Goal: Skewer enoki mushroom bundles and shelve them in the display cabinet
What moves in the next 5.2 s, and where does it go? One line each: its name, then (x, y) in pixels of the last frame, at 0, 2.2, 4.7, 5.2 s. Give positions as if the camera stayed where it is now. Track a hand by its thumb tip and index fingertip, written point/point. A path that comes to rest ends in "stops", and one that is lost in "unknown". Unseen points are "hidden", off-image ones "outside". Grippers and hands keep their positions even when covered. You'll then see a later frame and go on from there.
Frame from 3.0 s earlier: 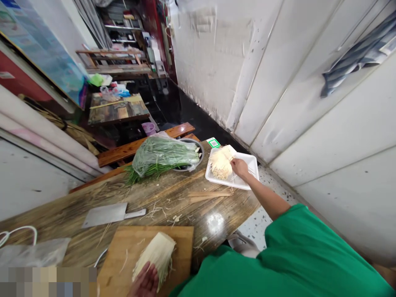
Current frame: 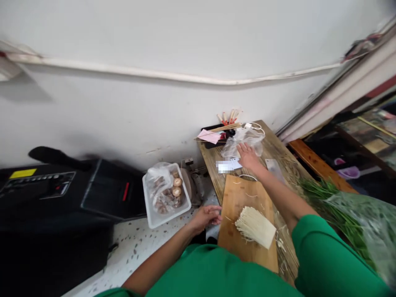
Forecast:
clear plastic bag: (243, 144) (248, 167) hidden hidden
enoki root stub: hidden (246, 167) hidden outside
left hand: (220, 212)/(222, 211) (261, 163)/(258, 163) unknown
right hand: (241, 159)/(239, 147) (264, 189)/(261, 186) unknown

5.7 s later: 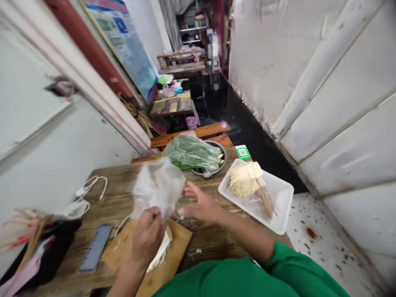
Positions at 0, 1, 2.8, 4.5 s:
loose bunch of enoki mushrooms: (161, 247) (161, 247) (138, 237) (132, 237)
clear plastic bag: (157, 189) (97, 260) outside (113, 253)
left hand: (164, 218)/(163, 216) (75, 294)/outside (64, 276)/(72, 257) (91, 288)/(86, 272)
right hand: (185, 211)/(191, 182) (132, 234)/(135, 232) (125, 255)/(122, 252) (112, 273)/(118, 257)

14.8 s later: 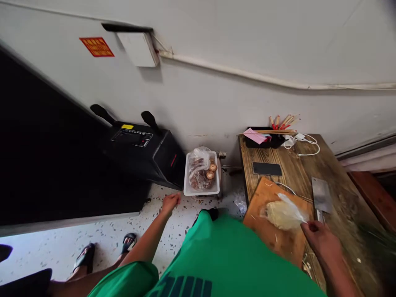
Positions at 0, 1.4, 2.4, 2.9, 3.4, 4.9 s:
loose bunch of enoki mushrooms: (283, 215) (265, 179) (220, 145) (282, 141) (283, 145) (283, 145)
clear plastic bag: (286, 214) (258, 179) (219, 143) (283, 138) (285, 144) (285, 144)
left hand: (181, 192)/(182, 197) (259, 192)/(265, 182) (218, 141)/(216, 140) (280, 134)/(275, 135) unknown
right hand: (305, 222)/(307, 228) (263, 193)/(265, 178) (266, 224)/(262, 217) (288, 260)/(283, 249) (340, 236)/(340, 231) unknown

